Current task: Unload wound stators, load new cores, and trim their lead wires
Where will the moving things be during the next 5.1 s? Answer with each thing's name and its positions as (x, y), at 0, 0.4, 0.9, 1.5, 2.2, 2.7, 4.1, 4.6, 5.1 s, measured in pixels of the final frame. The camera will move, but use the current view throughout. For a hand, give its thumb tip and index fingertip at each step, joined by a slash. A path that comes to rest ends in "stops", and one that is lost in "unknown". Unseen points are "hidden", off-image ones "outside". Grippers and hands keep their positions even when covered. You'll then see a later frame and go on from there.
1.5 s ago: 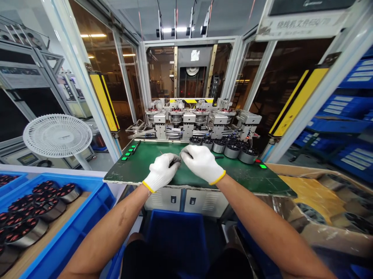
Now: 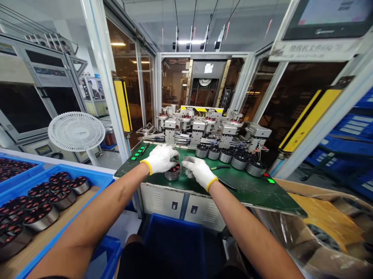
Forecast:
left hand: (176, 164)/(177, 161) (172, 165)/(174, 164) (172, 166)/(170, 164) (160, 157)/(160, 159) (173, 177)/(184, 166) (179, 179)/(183, 167) (180, 173)/(182, 167) (167, 192)/(179, 190) (168, 170)/(175, 169)
right hand: (183, 163)/(183, 160) (198, 163)/(195, 157) (186, 171)/(182, 166) (189, 172)/(188, 169) (169, 192)/(166, 190) (194, 157)/(189, 157) (190, 178)/(191, 178) (194, 170)/(190, 169) (190, 179)/(189, 181)

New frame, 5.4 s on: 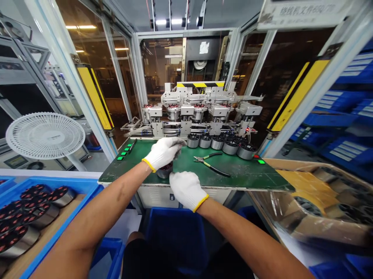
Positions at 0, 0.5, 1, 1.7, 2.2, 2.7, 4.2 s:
left hand: (176, 146)/(182, 143) (168, 174)/(173, 167) (168, 171)/(173, 167) (171, 172)/(173, 164) (167, 172)/(173, 166) (170, 173)/(170, 154) (168, 174)/(170, 155)
right hand: (177, 181)/(176, 181) (172, 187)/(172, 186) (183, 172)/(183, 174) (182, 167)/(180, 168) (177, 180)/(176, 185) (152, 242)/(145, 216) (170, 171)/(166, 180)

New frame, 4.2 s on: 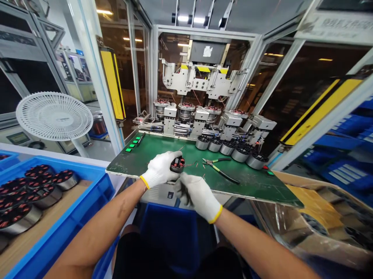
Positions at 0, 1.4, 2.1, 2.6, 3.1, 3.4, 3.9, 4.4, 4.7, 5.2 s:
left hand: (178, 173)/(181, 154) (189, 169)/(174, 160) (175, 176)/(181, 160) (185, 174)/(182, 162) (176, 156)/(181, 158) (177, 171)/(183, 159) (179, 172)/(182, 159) (184, 172)/(186, 162) (184, 171)/(188, 162) (184, 170)/(184, 155)
right hand: (184, 171)/(176, 179) (195, 208)/(193, 216) (185, 171)/(184, 172) (183, 153)/(182, 154) (178, 173)/(178, 168) (189, 186)/(181, 175) (193, 183)/(185, 174) (177, 184)/(176, 190) (193, 163)/(186, 165) (193, 171)/(187, 161)

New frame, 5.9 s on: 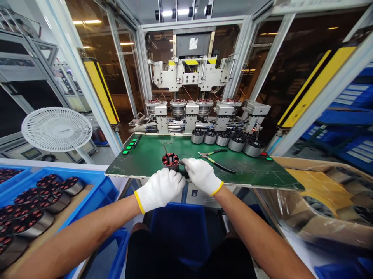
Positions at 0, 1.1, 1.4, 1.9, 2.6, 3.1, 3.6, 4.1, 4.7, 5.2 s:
round metal stator with copper windings: (171, 163) (171, 171) (171, 164) stops
left hand: (175, 183)/(178, 183) (181, 150)/(186, 152) (172, 165)/(175, 162) (170, 171)/(176, 165) (176, 167)/(176, 163) (177, 170)/(175, 163) (173, 175)/(172, 149) (175, 170)/(172, 153) stops
right hand: (187, 166)/(181, 161) (178, 181)/(177, 179) (180, 182)/(179, 181) (187, 163)/(184, 161) (182, 172)/(183, 175) (185, 165)/(185, 165) (169, 211)/(160, 191) (180, 165)/(181, 160) (179, 168)/(182, 166) (179, 168)/(177, 162)

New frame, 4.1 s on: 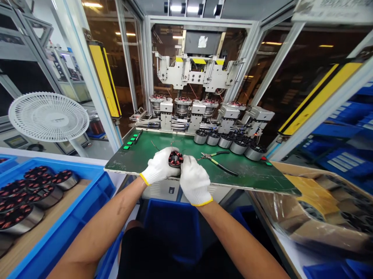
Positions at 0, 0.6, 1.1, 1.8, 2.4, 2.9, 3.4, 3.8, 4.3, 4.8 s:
left hand: (181, 169)/(178, 152) (179, 171)/(178, 154) (178, 171)/(179, 154) (170, 173)/(179, 152) (179, 169)/(178, 153) (181, 170)/(177, 151) (175, 160)/(179, 154) (180, 168)/(182, 154) (178, 163)/(183, 153) (177, 167)/(185, 165)
right hand: (186, 164)/(187, 160) (186, 168)/(189, 166) (187, 168)/(184, 161) (177, 175)/(173, 183) (192, 158)/(190, 160) (182, 151)/(180, 145) (166, 173)/(161, 172) (190, 154)/(186, 152) (192, 158)/(192, 156) (184, 174)/(180, 177)

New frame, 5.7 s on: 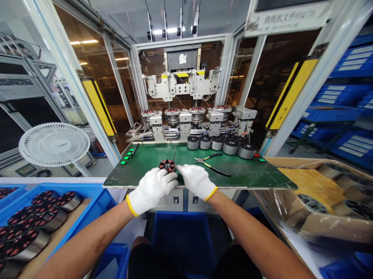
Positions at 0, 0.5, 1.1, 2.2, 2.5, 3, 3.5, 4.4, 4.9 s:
round metal stator with copper windings: (167, 168) (168, 170) (168, 177) (169, 170) (171, 172) (169, 175) (169, 168) stops
left hand: (170, 184)/(175, 184) (166, 175)/(173, 175) (186, 163)/(188, 164) (172, 176)/(176, 171) (175, 172)/(176, 171) (174, 176)/(175, 165) (173, 180)/(172, 157) (171, 179)/(174, 162) (171, 180)/(173, 163)
right hand: (184, 173)/(178, 169) (183, 172)/(182, 173) (179, 186)/(178, 185) (183, 164)/(180, 160) (178, 183)/(179, 185) (186, 173)/(183, 172) (169, 209)/(162, 192) (179, 172)/(177, 176) unknown

